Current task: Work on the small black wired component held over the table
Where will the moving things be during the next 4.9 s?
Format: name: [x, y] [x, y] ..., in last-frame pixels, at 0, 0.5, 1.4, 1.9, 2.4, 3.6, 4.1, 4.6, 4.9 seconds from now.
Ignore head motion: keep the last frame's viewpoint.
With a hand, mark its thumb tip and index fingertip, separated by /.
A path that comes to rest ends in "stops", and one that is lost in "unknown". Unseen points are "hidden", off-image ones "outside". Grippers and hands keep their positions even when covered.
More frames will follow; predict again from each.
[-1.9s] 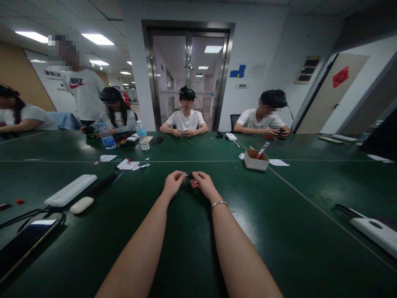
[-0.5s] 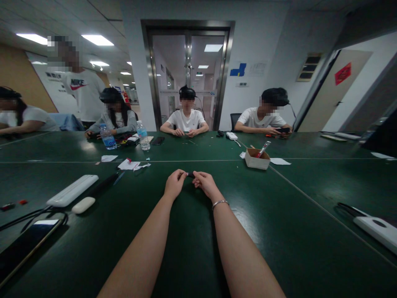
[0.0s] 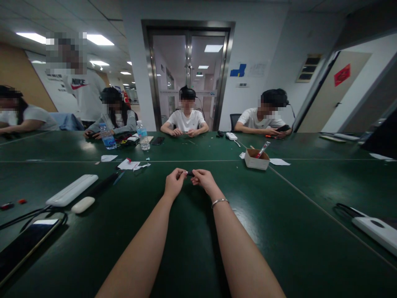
left hand: [186, 173]/[186, 173] [182, 168]/[183, 179] [181, 169]/[182, 181] [187, 174]/[189, 170] [184, 172]/[185, 181] [183, 169]/[184, 175] [186, 173]/[187, 177] [187, 176]/[189, 173] [188, 177]/[189, 173]
right hand: [191, 170]/[192, 173] [190, 175]/[187, 167] [188, 178]/[190, 173] [194, 174]/[195, 174] [193, 174]/[195, 173] [194, 175]/[195, 171] [191, 177]/[193, 173] [193, 173]/[194, 175] [194, 170]/[195, 178]

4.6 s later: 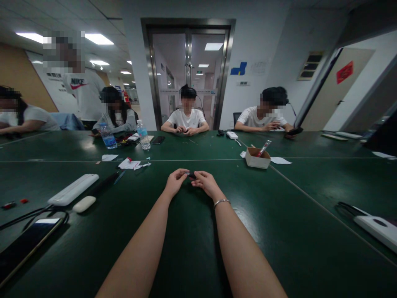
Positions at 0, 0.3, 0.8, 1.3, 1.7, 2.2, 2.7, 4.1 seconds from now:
left hand: [188, 175]/[189, 172] [188, 176]/[189, 172] [187, 173]/[186, 181] [189, 176]/[189, 175] stops
right hand: [193, 172]/[194, 174] [195, 170]/[195, 177] [191, 180]/[193, 175] [193, 171]/[194, 175] [192, 175]/[194, 172] stops

